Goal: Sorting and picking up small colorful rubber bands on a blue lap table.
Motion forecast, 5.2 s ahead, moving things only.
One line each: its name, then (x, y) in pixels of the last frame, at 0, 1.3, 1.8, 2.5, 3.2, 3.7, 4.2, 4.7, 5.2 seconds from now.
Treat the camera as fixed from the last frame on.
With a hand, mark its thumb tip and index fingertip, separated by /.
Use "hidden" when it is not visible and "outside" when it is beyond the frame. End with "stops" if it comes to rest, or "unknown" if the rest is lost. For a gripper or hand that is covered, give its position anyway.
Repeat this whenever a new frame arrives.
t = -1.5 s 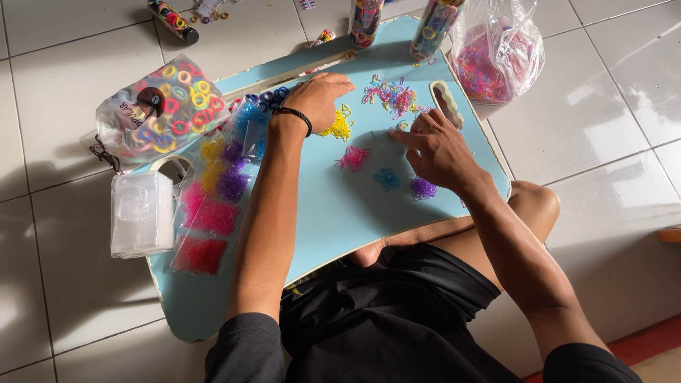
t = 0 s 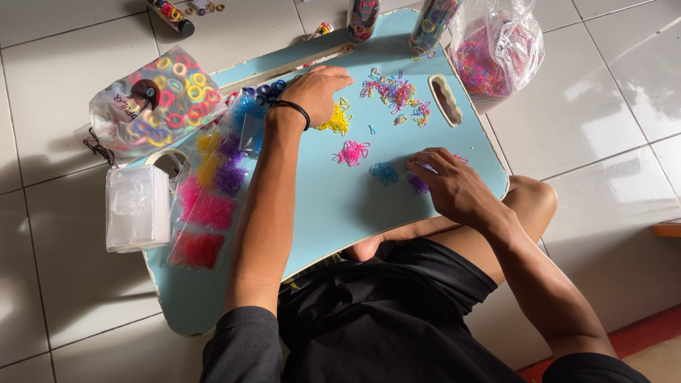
left hand: (314, 98)/(351, 81) (318, 96)/(353, 79) (347, 111)/(382, 105) (328, 101)/(368, 84) (322, 96)/(365, 77) (323, 94)/(364, 75) stops
right hand: (435, 174)/(408, 165) (420, 98)/(402, 95) (412, 83)/(400, 77) (400, 87)/(397, 82) (411, 83)/(394, 81) (379, 95)/(385, 92) (393, 83)/(396, 94) (400, 85)/(403, 92) (398, 85)/(409, 104)

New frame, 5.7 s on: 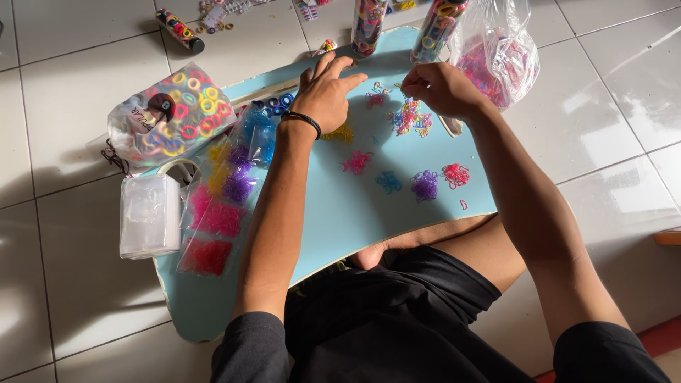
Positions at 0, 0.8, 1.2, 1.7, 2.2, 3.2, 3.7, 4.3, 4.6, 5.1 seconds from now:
small blue rubber band: (376, 139) (376, 139) (377, 137) (382, 163) hidden hidden hidden hidden hidden hidden
small blue rubber band: (402, 89) (384, 167) hidden hidden hidden hidden hidden hidden hidden hidden
small blue rubber band: hidden hidden hidden hidden hidden (403, 104) (388, 158) (377, 168) hidden hidden
left hand: (330, 97)/(363, 79) (330, 94)/(362, 75) (329, 95)/(362, 75) (330, 93)/(361, 73) (329, 96)/(361, 77) (327, 96)/(359, 76) (330, 94)/(360, 74) (330, 95)/(362, 77) (328, 95)/(361, 76) (371, 105)/(382, 107)
right hand: (408, 91)/(405, 91) (389, 166)/(382, 168) (385, 139)/(376, 138) (403, 160)/(379, 158) (420, 136)/(410, 134) (408, 105)/(406, 103) (390, 158)/(389, 159) (397, 171)/(376, 166) (413, 168)/(395, 172) (461, 131)/(459, 136)

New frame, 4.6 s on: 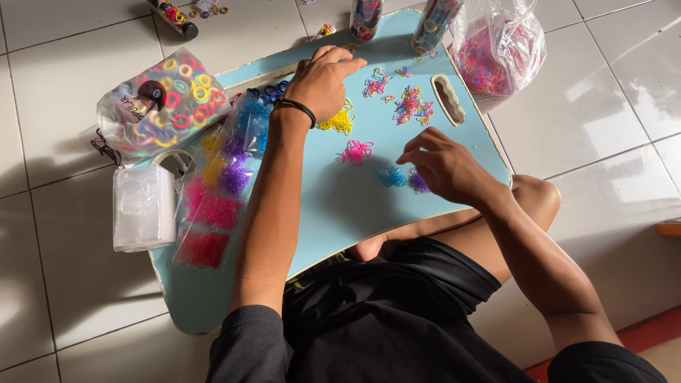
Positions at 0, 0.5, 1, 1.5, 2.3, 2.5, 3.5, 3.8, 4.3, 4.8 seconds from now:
left hand: (328, 82)/(363, 63) (374, 94)/(385, 96) (354, 90)/(374, 85) (340, 84)/(363, 82) (340, 92)/(362, 89) (338, 90)/(359, 87) (364, 84)/(360, 88) (376, 98)/(372, 99) (380, 156)/(377, 161) (396, 149)/(398, 160)
right hand: (417, 159)/(397, 163) (466, 121)/(464, 126) stops

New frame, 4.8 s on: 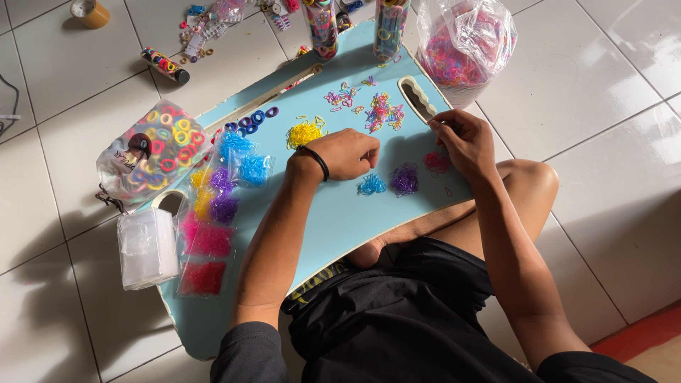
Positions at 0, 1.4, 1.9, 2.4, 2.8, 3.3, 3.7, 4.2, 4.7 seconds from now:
small blue rubber band: hidden hidden hidden hidden hidden hidden hidden (366, 151) (368, 179)
left hand: (363, 161)/(369, 170) (316, 109)/(341, 104) (325, 101)/(340, 92) (346, 97)/(343, 97) (338, 95)/(344, 89) (338, 87)/(342, 90) (358, 94)/(347, 93) (366, 149)/(359, 152) (364, 177)/(361, 180)

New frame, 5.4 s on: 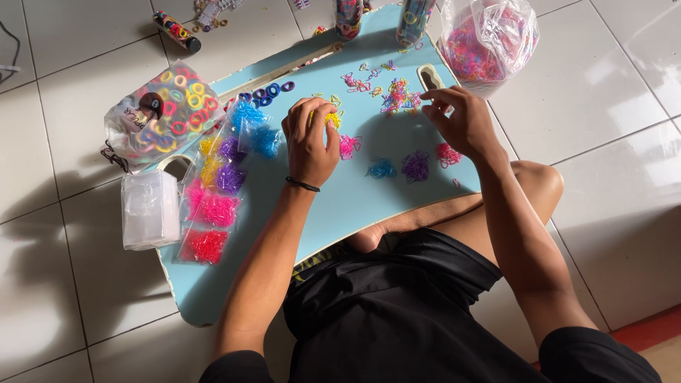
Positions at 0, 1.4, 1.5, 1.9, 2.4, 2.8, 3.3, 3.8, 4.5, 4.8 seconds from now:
small blue rubber band: hidden hidden hidden hidden hidden hidden (394, 105) (375, 139) (380, 155) hidden
left hand: (328, 122)/(336, 112) (328, 125)/(335, 114) (329, 125)/(336, 113) (328, 126)/(335, 115) (328, 123)/(336, 115) (328, 124)/(337, 115) (330, 122)/(337, 115) (369, 136)/(367, 137) (366, 149)/(368, 152) (371, 147)/(369, 149)
right hand: (428, 110)/(424, 99) (392, 81)/(391, 82) (394, 88)/(394, 91) (385, 89)/(397, 88) (394, 103)/(397, 105) (398, 102)/(401, 101) (395, 107)/(400, 108) (383, 136)/(380, 144) (387, 159)/(391, 159) (392, 159)/(390, 158)

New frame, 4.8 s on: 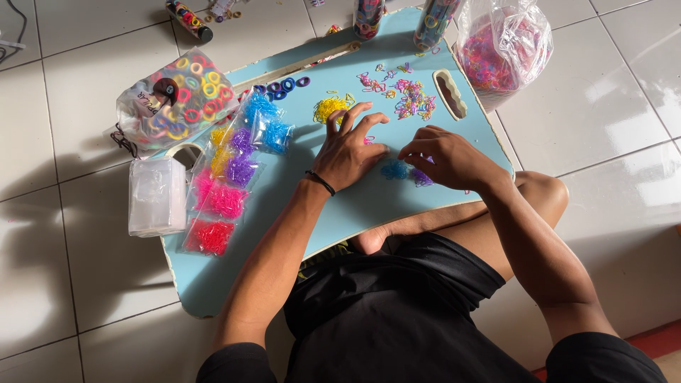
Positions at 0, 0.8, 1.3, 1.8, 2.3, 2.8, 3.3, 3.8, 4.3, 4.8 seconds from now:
left hand: (384, 149)/(383, 151) (355, 125)/(364, 123) (334, 117)/(346, 114) (324, 117)/(338, 112) (344, 116)/(354, 106) (409, 110)/(408, 105) (399, 112)/(395, 110) (389, 106)/(389, 109) (392, 104)/(394, 101) (403, 114)/(402, 112)
right hand: (406, 161)/(403, 161) (412, 158)/(388, 152) (402, 135)/(381, 128) (384, 98)/(375, 96) (474, 69)/(467, 71) (488, 68)/(480, 71) (485, 74)/(478, 74) stops

